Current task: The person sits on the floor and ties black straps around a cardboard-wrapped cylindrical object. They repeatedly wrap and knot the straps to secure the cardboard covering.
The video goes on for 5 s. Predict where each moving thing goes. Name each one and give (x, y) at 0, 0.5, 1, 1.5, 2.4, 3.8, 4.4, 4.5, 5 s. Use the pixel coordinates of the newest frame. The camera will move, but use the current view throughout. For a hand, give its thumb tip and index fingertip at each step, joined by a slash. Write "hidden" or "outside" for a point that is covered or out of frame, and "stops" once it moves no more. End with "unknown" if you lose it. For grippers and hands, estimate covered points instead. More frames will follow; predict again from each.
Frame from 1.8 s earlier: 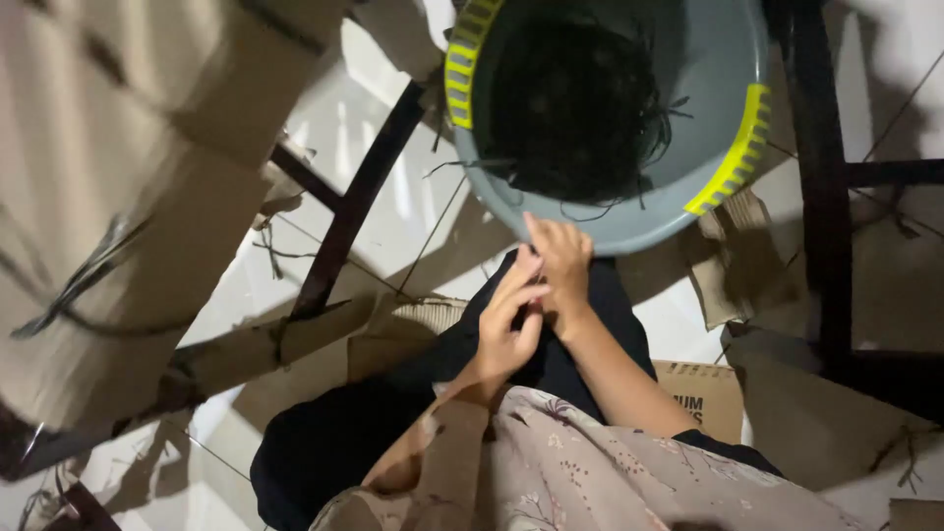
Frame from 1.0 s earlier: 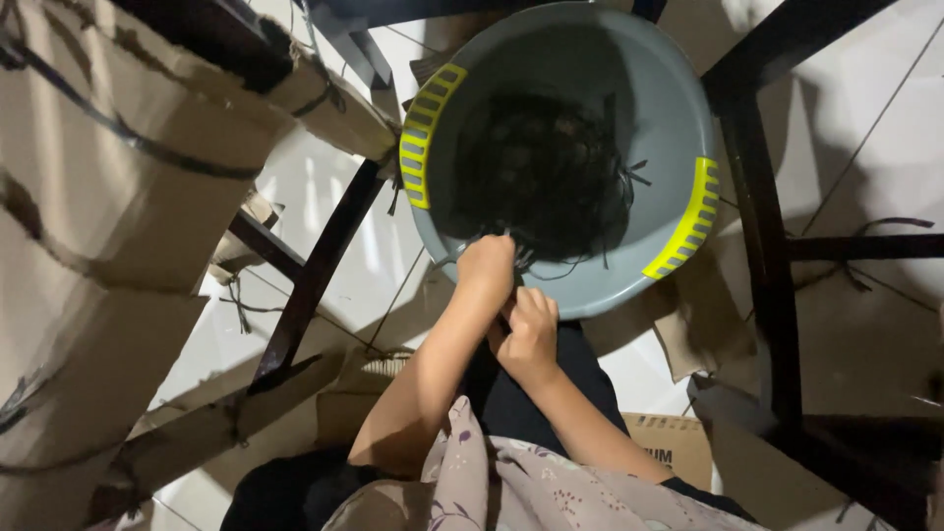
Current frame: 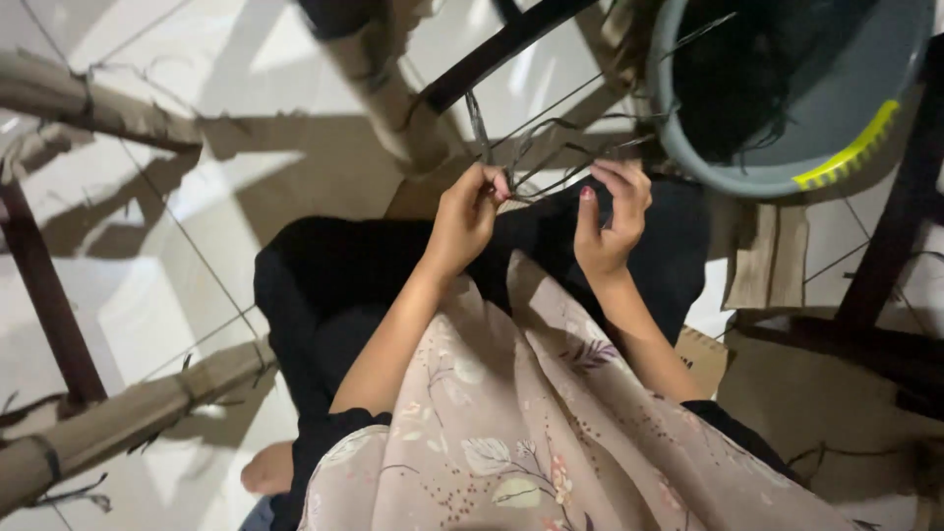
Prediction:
black plastic strap: (516, 165) (464, 172) (454, 176) (429, 189) (454, 188) (441, 170) (407, 142) (412, 147) (401, 147)
left hand: (494, 192)/(504, 196) (474, 217)/(475, 218) (441, 201)/(431, 175) (392, 169)/(395, 180) (430, 184)/(417, 195) (373, 173)/(365, 172) (398, 153)/(385, 138) (398, 157)/(390, 153) (363, 169)/(370, 166)
right hand: (587, 187)/(590, 171) (470, 194)/(479, 174) (462, 182)/(462, 183) (459, 201)/(454, 198) (482, 181)/(479, 176) (504, 131)/(504, 121) (492, 146)/(506, 137) (484, 154)/(503, 144) (476, 149)/(479, 143)

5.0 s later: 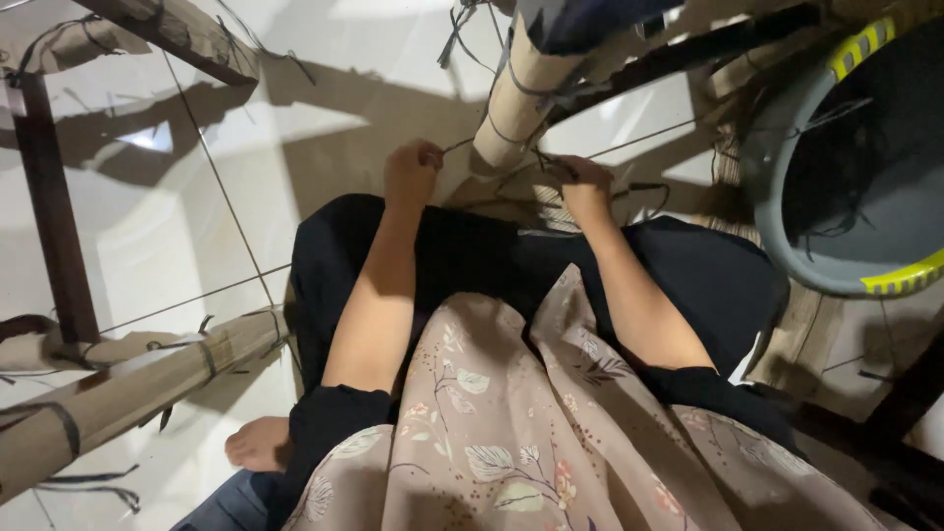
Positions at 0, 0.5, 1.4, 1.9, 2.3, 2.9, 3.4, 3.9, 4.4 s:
black plastic strap: (472, 142) (499, 192) (501, 190) (490, 199) (490, 219) (505, 216) (500, 184) (504, 192) (497, 188)
left hand: (428, 155)/(436, 153) (459, 197)/(467, 198) (502, 197)/(502, 202) (474, 211)/(473, 218) (471, 259)/(469, 271) (475, 196)/(491, 185) (460, 187)/(467, 192) (486, 186)/(497, 185) (493, 194)/(502, 196)
right hand: (548, 164)/(554, 159) (543, 199)/(537, 195) (551, 204)/(531, 180) (508, 200)/(503, 200) (502, 209)/(496, 210) (510, 210)/(505, 212) (524, 191)/(532, 186) (511, 220)/(502, 221) (499, 198)/(495, 192)

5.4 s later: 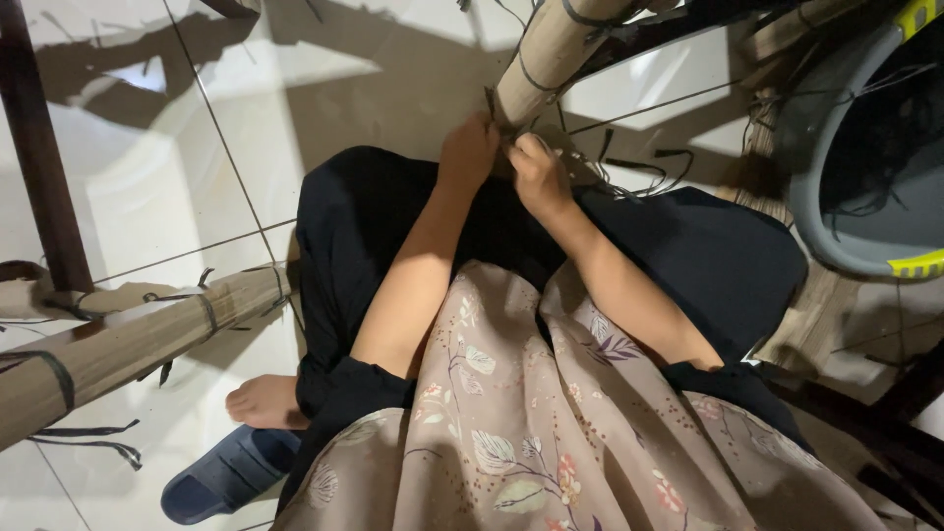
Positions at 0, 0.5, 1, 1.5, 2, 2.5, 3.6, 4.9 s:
left hand: (490, 126)/(489, 128) (514, 160)/(499, 143) (466, 123)/(467, 109) (479, 112)/(477, 98) (496, 117)/(494, 121) (491, 124)/(498, 118) (509, 130)/(503, 124) (514, 131)/(507, 127)
right hand: (513, 150)/(514, 160) (520, 155)/(520, 165) (545, 138)/(541, 134) (544, 147)/(534, 142) (538, 152)/(528, 149) (529, 156)/(525, 149) (499, 164)/(500, 159) (488, 154)/(506, 148)

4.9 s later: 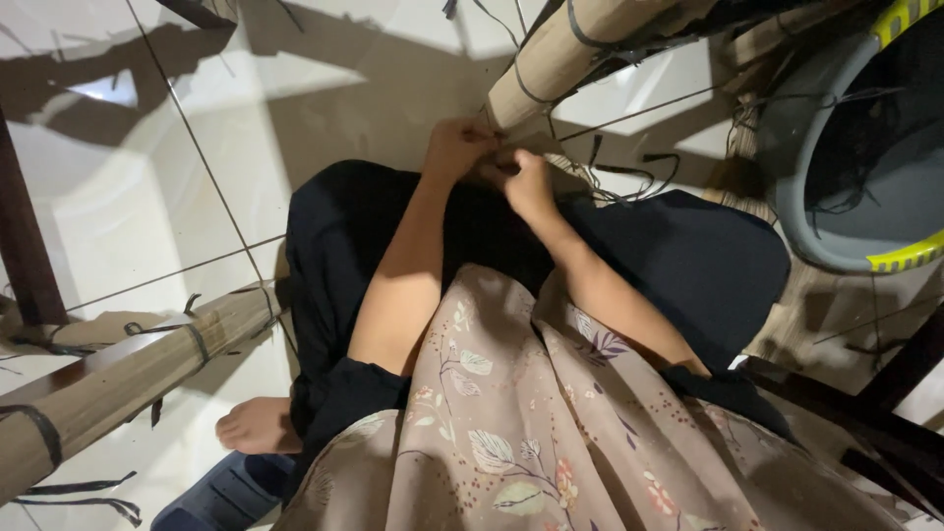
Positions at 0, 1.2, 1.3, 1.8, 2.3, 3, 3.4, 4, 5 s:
black plastic strap: (494, 143) (495, 136) (493, 134) (492, 138) (503, 143) (510, 137) (515, 146) (512, 137) (512, 137)
left hand: (498, 145)/(491, 140) (488, 141)/(480, 141) (489, 140)/(480, 142) (488, 144)/(482, 144) (490, 144)/(484, 141) (471, 125)/(471, 123) (481, 167)/(478, 160) (518, 178)/(507, 164) (549, 193)/(545, 214)
right hand: (473, 168)/(491, 161) (507, 151)/(505, 145) (503, 145)/(501, 144) (502, 151)/(508, 145) (510, 146)/(515, 137) (535, 139)/(535, 146) (584, 161)/(591, 160) (540, 184)/(544, 188) (592, 195)/(592, 195)

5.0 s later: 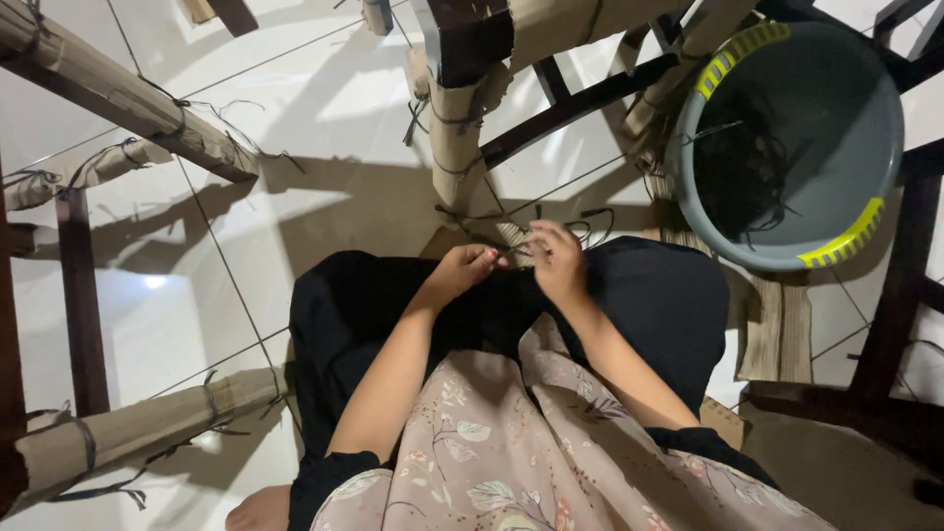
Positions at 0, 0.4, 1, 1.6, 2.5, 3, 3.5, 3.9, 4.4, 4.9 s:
small dark cutter: (537, 248) (575, 258) (558, 224) (577, 217) (733, 216) (728, 339) hidden hidden hidden hidden
corrugated cardboard scrap: (774, 327) (774, 327) (774, 327) (774, 327) (774, 327) (774, 327) (788, 317) (775, 316) (796, 306) (842, 304)
left hand: (497, 249)/(500, 267) (496, 240)/(495, 257) (491, 231)/(494, 252) (504, 233)/(509, 251) (606, 257)/(599, 276) (654, 251)/(660, 252) (740, 340)/(744, 337) (751, 335)/(755, 335) (736, 317)/(738, 314) (720, 317)/(718, 313)
right hand: (530, 243)/(529, 242) (579, 210)/(583, 204) (550, 227)/(547, 224) (572, 199)/(571, 207) (712, 215)/(732, 207) (718, 327)/(721, 328) (724, 337)/(748, 333) (695, 342)/(712, 329) (709, 348)/(712, 337) (688, 301)/(692, 299)

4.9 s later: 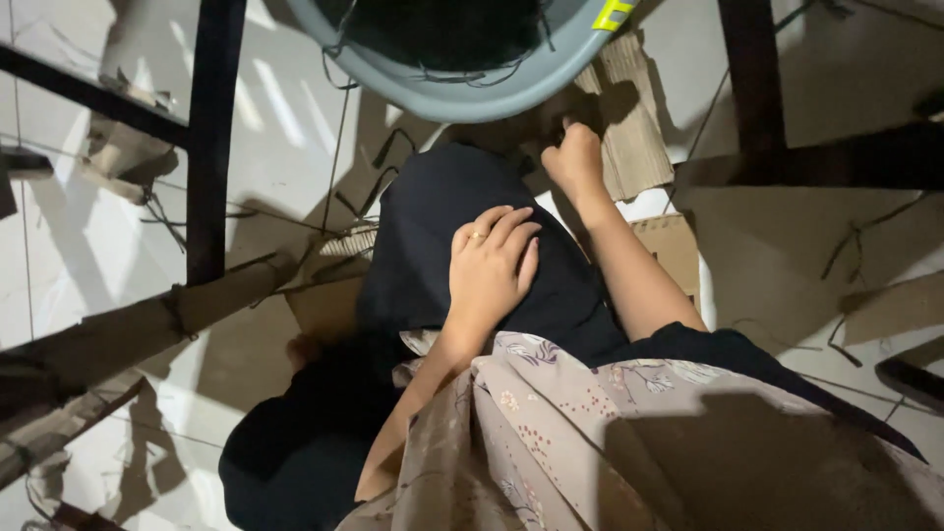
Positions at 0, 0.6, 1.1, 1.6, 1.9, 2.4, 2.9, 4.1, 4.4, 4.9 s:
grey basin with yellow handles: (457, 12) (479, 40) (487, 12) stops
small dark cutter: hidden hidden hidden (676, 188) (597, 227) (433, 307) (314, 317) hidden hidden hidden
folded printed cardboard strip: hidden hidden hidden (586, 197) (494, 273) (384, 337) (318, 312) (172, 207) (188, 166) (222, 140)
left hand: (536, 239)/(536, 228) (530, 233)/(534, 225) (529, 236)/(532, 230) (548, 261)/(528, 205) (527, 292)/(493, 269) (377, 368)/(324, 371) (339, 345)/(308, 339) (244, 230)/(263, 204) (251, 191)/(216, 196) (251, 201)/(225, 187)
right hand: (556, 145)/(562, 133) (589, 132)/(595, 127) (552, 194)/(561, 196) (628, 189)/(636, 199) (500, 287)/(506, 301) (423, 330)/(408, 298) (306, 325)/(279, 326) (52, 130)/(55, 103) (103, 50)/(95, 18) (195, 162)/(146, 93)

